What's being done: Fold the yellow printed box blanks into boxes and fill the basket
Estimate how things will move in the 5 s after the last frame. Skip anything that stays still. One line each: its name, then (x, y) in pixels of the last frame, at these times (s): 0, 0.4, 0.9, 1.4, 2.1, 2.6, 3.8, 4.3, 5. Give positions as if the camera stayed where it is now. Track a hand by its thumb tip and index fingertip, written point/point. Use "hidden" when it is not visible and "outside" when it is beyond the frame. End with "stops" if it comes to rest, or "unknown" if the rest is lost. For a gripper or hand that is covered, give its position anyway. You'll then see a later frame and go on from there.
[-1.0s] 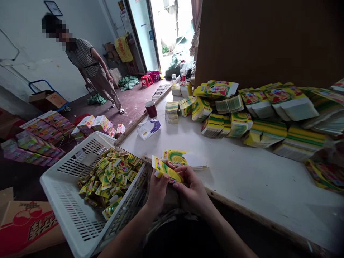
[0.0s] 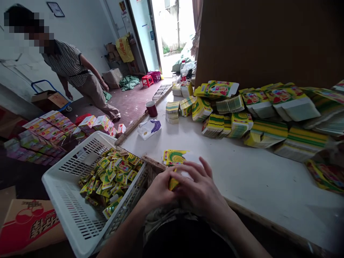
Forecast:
yellow printed box blank: hidden hidden hidden hidden (181, 157) (181, 157) (178, 159) (170, 167) (171, 171)
left hand: (186, 196)/(183, 169) (188, 193)/(179, 166) (181, 188)/(174, 165) (182, 191)/(178, 173) (179, 191)/(177, 172) (176, 190)/(175, 170) (161, 173)/(165, 172) (164, 170)/(170, 169) (166, 168)/(174, 172)
right hand: (179, 184)/(171, 173) (180, 172)/(175, 160) (184, 180)/(176, 161) (186, 189)/(177, 181) (183, 185)/(176, 180) (180, 185)/(180, 161) (186, 167)/(185, 163) (182, 177)/(182, 175) (181, 180)/(181, 181)

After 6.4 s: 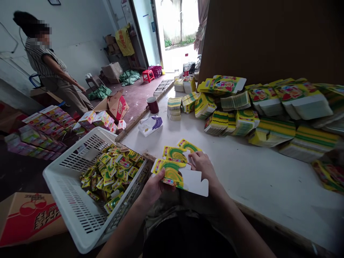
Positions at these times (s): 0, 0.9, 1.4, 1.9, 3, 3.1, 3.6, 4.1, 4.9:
yellow printed box blank: (177, 176) (173, 170) (173, 170) (174, 170) (175, 171) (175, 171) (175, 171) (174, 172) (167, 173)
left hand: (167, 168)/(172, 172) (168, 168)/(170, 165) (168, 168)/(170, 163) (169, 169)/(172, 165) (169, 169)/(172, 166) (170, 169)/(173, 166) (170, 170)/(173, 166) (169, 170)/(172, 167) (159, 166)/(162, 162)
right hand: (190, 161)/(188, 158) (180, 176)/(176, 170) (180, 177)/(178, 172) (181, 177)/(180, 171) (181, 179)/(179, 173) (181, 179)/(179, 174) (181, 180)/(180, 177) (180, 180)/(181, 177) (171, 185)/(175, 180)

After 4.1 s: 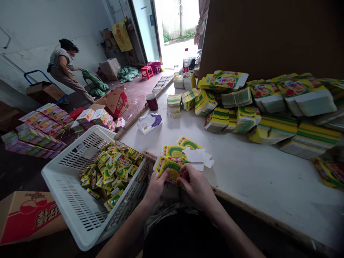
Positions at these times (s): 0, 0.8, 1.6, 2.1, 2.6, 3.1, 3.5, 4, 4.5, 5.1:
yellow printed box blank: (174, 170) (167, 171) (155, 173) (160, 176) (164, 175) stops
left hand: (169, 169)/(172, 165) (158, 165)/(162, 160) (151, 165)/(163, 167) (158, 174)/(163, 172) (161, 175)/(166, 170) (165, 172)/(164, 170) stops
right hand: (180, 178)/(181, 175) (171, 184)/(175, 178) (159, 199)/(163, 187) (161, 195)/(163, 181) (166, 187)/(168, 178) stops

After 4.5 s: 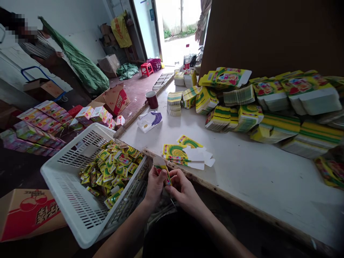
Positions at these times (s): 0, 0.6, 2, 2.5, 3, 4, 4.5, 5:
yellow printed box blank: (164, 173) (164, 174) (171, 177) (183, 173) (187, 179) (173, 173) hidden hidden
left hand: (166, 170)/(165, 169) (165, 169)/(165, 169) (145, 164)/(160, 154) (186, 190)/(176, 161) (184, 194)/(185, 171) (175, 183)/(170, 162) (138, 167)/(127, 156) (158, 172)/(156, 163)
right hand: (166, 187)/(167, 179) (166, 187)/(167, 179) (186, 175)/(175, 174) (192, 168)/(182, 158) (185, 175)/(173, 166) (178, 181)/(171, 176) (189, 160)/(185, 152) (185, 160)/(184, 156)

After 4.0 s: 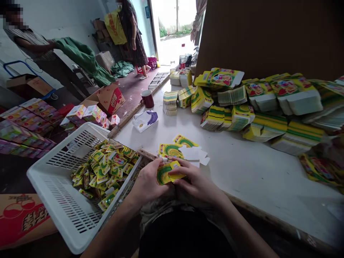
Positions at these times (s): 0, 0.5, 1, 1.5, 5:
yellow printed box blank: (176, 152) (176, 152) (174, 151) (163, 160) (175, 178)
left hand: (171, 183)/(167, 162) (134, 167)/(122, 157) (154, 172)/(152, 163) (162, 158)/(167, 154) (191, 174)/(190, 164)
right hand: (175, 181)/(167, 175) (185, 159)/(181, 152) (181, 160)/(180, 156) (170, 171)/(174, 172) (192, 165)/(181, 154)

